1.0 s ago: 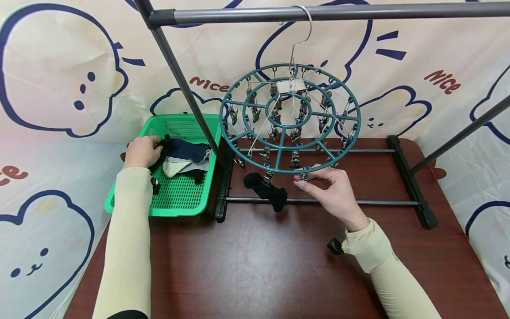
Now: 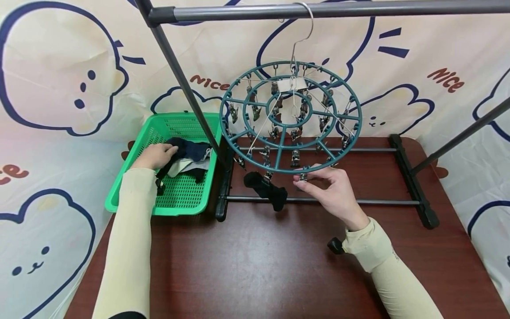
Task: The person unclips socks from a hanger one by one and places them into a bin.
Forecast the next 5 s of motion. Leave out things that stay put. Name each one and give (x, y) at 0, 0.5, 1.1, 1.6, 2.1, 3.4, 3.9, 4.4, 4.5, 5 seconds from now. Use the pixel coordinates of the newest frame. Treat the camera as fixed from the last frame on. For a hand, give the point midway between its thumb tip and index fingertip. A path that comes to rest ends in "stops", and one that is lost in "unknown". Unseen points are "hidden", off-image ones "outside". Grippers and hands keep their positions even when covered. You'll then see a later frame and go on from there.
black sock: (266, 190) (266, 190) (266, 190) (266, 190) (266, 190) (289, 200) stops
left hand: (172, 150) (173, 158) (172, 156) (183, 149) (239, 184) (272, 200) stops
right hand: (291, 180) (293, 180) (292, 179) (293, 178) (298, 177) (337, 167) (288, 182) stops

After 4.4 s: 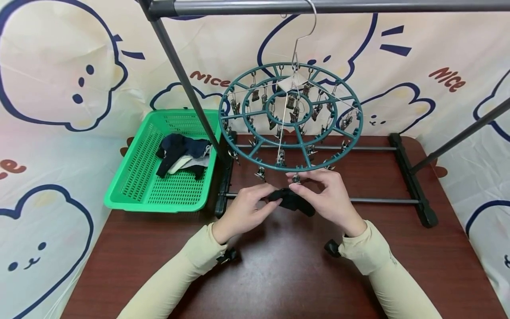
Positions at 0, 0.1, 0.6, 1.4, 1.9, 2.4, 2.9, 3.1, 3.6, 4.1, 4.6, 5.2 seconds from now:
black sock: (290, 199) (290, 200) (290, 199) (278, 206) (246, 189) (204, 158) (171, 131) (167, 125) (159, 124) (167, 135) (179, 142) (188, 146)
left hand: (277, 200) (277, 200) (276, 200) (262, 203) (229, 186) (187, 156) (150, 129) (145, 122) (142, 121) (156, 132) (172, 143) (179, 154)

